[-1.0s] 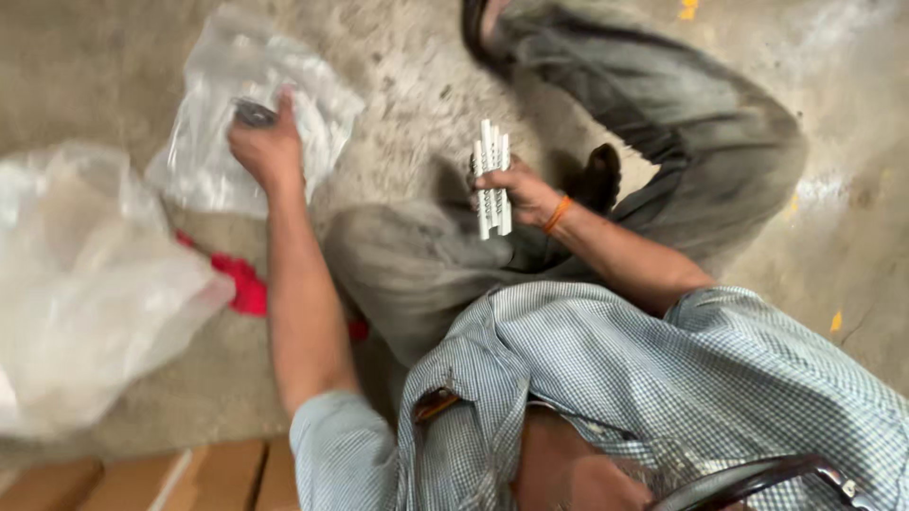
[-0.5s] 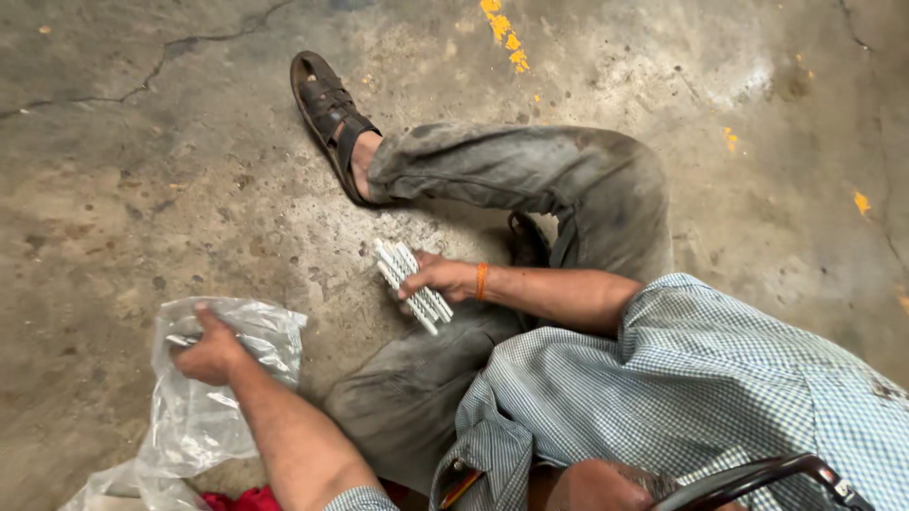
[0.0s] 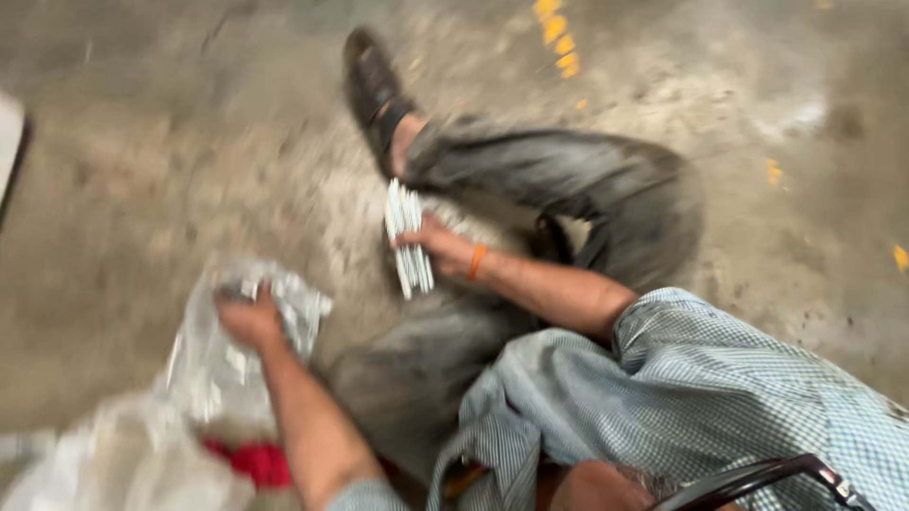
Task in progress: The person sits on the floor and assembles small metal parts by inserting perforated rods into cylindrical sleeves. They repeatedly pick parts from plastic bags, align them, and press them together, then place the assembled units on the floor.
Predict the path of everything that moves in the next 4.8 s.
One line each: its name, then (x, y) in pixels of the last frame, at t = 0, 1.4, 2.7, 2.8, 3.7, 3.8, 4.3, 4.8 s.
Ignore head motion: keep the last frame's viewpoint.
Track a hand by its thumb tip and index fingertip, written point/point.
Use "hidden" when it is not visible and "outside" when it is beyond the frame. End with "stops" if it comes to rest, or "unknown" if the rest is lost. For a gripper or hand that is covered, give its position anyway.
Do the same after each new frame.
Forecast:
bundle of white perforated rods: (408, 238) (250, 350) hidden hidden hidden hidden outside hidden
small clear plastic bag: (241, 348) (259, 325) (330, 477) outside stops
bunch of dark metal sleeves: (234, 294) (333, 366) outside outside outside outside outside (542, 384)
red cloth: (256, 461) (256, 461) outside outside outside outside outside (602, 224)
left hand: (263, 273)/(220, 280) (350, 362)/(325, 350) outside outside outside outside outside (637, 389)/(579, 358)
right hand: (387, 241)/(384, 224) (222, 369)/(214, 371) outside outside outside outside (390, 481)/(339, 437) (556, 309)/(538, 287)

